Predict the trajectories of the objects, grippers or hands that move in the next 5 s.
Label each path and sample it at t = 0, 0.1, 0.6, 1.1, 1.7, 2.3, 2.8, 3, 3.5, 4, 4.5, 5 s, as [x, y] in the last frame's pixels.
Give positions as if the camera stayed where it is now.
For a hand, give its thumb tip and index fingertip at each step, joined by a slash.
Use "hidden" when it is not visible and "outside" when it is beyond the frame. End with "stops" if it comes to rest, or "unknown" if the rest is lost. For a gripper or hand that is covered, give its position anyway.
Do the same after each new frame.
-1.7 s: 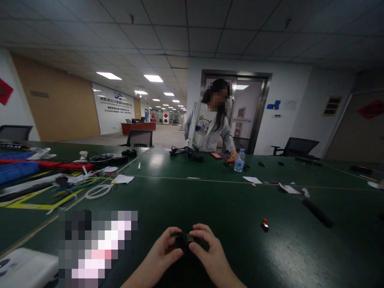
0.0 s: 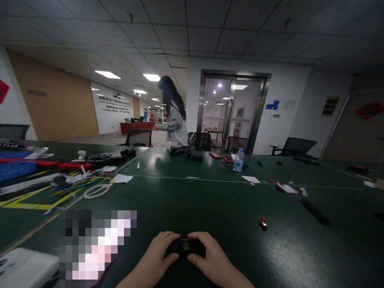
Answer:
small dark metallic earbud: [186, 246] [185, 246] [185, 247] [185, 250] [185, 249] [188, 243] [201, 228] [206, 223] [213, 221] [211, 223] [210, 224] [205, 225]
right hand: [192, 259]/[188, 238] [192, 258]/[188, 238] [192, 259]/[187, 241] [190, 259]/[185, 246] [189, 261]/[184, 247] [191, 248]/[189, 241] [200, 232]/[198, 226] [205, 227]/[203, 222] [214, 223]/[213, 221] [212, 223]/[210, 223] [210, 223]/[209, 224] [205, 228]/[203, 224]

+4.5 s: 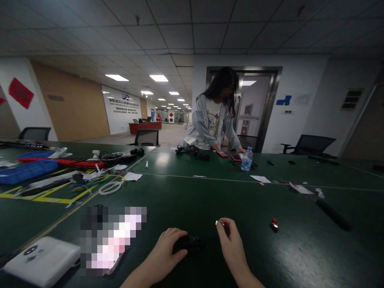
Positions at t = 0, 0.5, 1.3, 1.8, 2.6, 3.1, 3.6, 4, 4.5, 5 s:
small black case: [189, 242] [189, 243] [189, 244] [189, 245] [190, 241] [191, 236] stops
small dark metallic earbud: [218, 222] [213, 223] [194, 247] [193, 246] [193, 241] [194, 236] stops
left hand: [184, 252]/[189, 235] [184, 253]/[189, 234] [183, 256]/[190, 236] [183, 256]/[190, 236] [184, 251]/[191, 234] [189, 244]/[190, 227] [190, 247]/[190, 229] [190, 244]/[190, 228] stops
right hand: [219, 222]/[217, 222] [214, 226]/[211, 223] [197, 255]/[193, 246] [198, 259]/[193, 239] [200, 252]/[195, 233] [200, 245]/[196, 232] stops

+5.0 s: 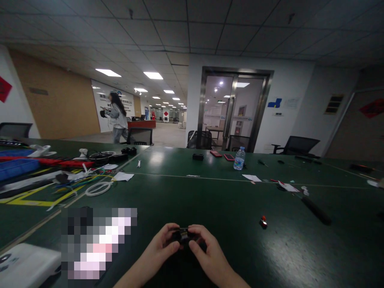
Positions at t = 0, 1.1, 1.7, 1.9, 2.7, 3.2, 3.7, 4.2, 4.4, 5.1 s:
small black case: [182, 235] [181, 237] [179, 231] [179, 232] [180, 233] [179, 237] [180, 239] [179, 245] stops
small dark metallic earbud: [184, 235] [190, 233] [209, 221] [211, 219] [203, 222] [184, 240] [185, 242] [185, 249] stops
left hand: [181, 243]/[181, 230] [181, 246]/[181, 231] [174, 237]/[176, 224] [175, 238]/[176, 225] [178, 242]/[179, 227] [181, 247]/[181, 231] [182, 249]/[182, 234] [177, 258]/[181, 241] [173, 258]/[181, 234] [172, 257]/[181, 238]
right hand: [191, 242]/[187, 232] [193, 238]/[190, 232] [211, 221]/[209, 217] [212, 220]/[210, 216] [205, 224]/[203, 221] [187, 248]/[184, 238] [187, 249]/[184, 241] [188, 258]/[184, 250] [188, 259]/[181, 247] [187, 255]/[182, 249]

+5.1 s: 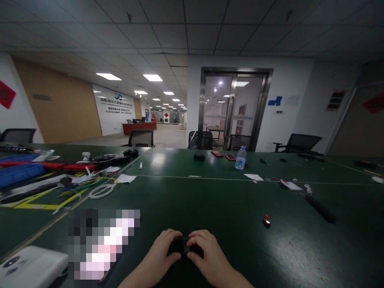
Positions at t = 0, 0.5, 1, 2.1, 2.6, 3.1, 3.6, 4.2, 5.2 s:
small dark metallic earbud: [187, 249] [188, 248] [188, 248] [200, 228] [207, 223] [208, 222] [201, 228] [188, 248] [187, 247]
right hand: [191, 256]/[186, 249] [192, 258]/[186, 246] [191, 261]/[186, 247] [202, 232]/[199, 223] [208, 228]/[206, 218] [210, 226]/[208, 218] [203, 233]/[200, 226] [190, 254]/[186, 245] [193, 261]/[186, 243]

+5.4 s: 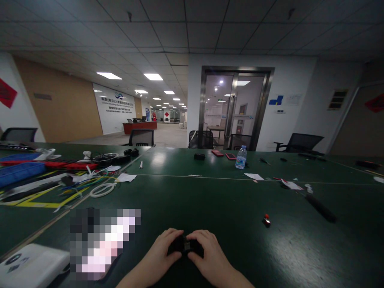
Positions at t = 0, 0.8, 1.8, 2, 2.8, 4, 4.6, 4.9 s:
small dark metallic earbud: [187, 246] [187, 247] [188, 244] [190, 239] [200, 228] [205, 225] stops
right hand: [192, 256]/[186, 241] [190, 257]/[185, 245] [191, 251]/[185, 241] [193, 245]/[188, 238] [202, 233]/[198, 224] [206, 229]/[203, 219] [206, 227]/[203, 219] [204, 228]/[200, 223]

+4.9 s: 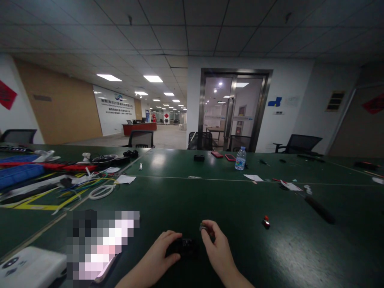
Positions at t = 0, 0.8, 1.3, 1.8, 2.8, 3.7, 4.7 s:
small dark metallic earbud: [203, 226] [187, 249] [186, 252] [186, 252] [186, 246] [187, 241] [186, 242]
left hand: [177, 257]/[185, 237] [176, 258]/[184, 238] [175, 258]/[185, 237] [175, 259]/[185, 237] [175, 256]/[185, 237] [183, 253]/[183, 230] [182, 252]/[183, 234]
right hand: [204, 230]/[200, 224] [190, 258]/[185, 247] [188, 260]/[183, 249] [188, 261]/[183, 252] [191, 257]/[188, 238] [192, 252]/[188, 239] [192, 250]/[186, 239]

